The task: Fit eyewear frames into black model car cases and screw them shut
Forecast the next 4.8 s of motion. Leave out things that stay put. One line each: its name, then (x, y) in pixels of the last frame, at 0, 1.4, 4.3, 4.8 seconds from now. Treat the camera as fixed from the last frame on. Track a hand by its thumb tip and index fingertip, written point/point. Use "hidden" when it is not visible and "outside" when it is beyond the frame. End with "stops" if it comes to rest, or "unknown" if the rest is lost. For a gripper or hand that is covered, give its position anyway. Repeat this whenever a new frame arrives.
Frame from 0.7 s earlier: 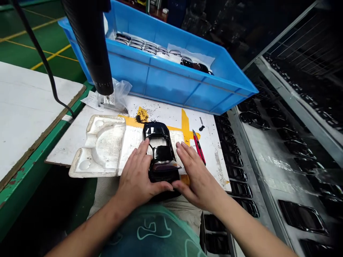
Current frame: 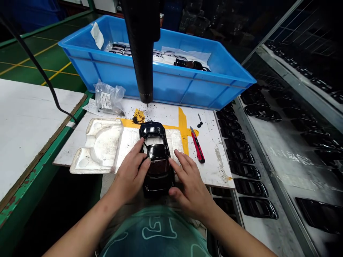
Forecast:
black model car: (156, 158) (155, 158) (186, 255) (187, 227)
left hand: (148, 160)/(150, 159) (156, 198)/(145, 162) unknown
right hand: (170, 191)/(170, 159) (163, 172)/(164, 153) (219, 219)/(240, 218) (200, 155)/(193, 159)

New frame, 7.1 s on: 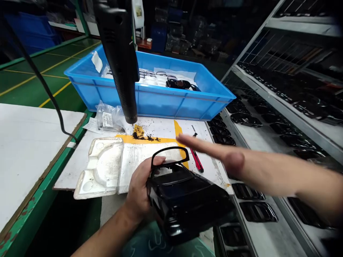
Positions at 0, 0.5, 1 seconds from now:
black model car: (183, 198) (174, 212) (175, 211)
left hand: (162, 181)/(162, 161) (153, 187)/(155, 167) (152, 204)/(151, 191)
right hand: (204, 167)/(181, 138) outside/(184, 179) (201, 245)/(188, 191)

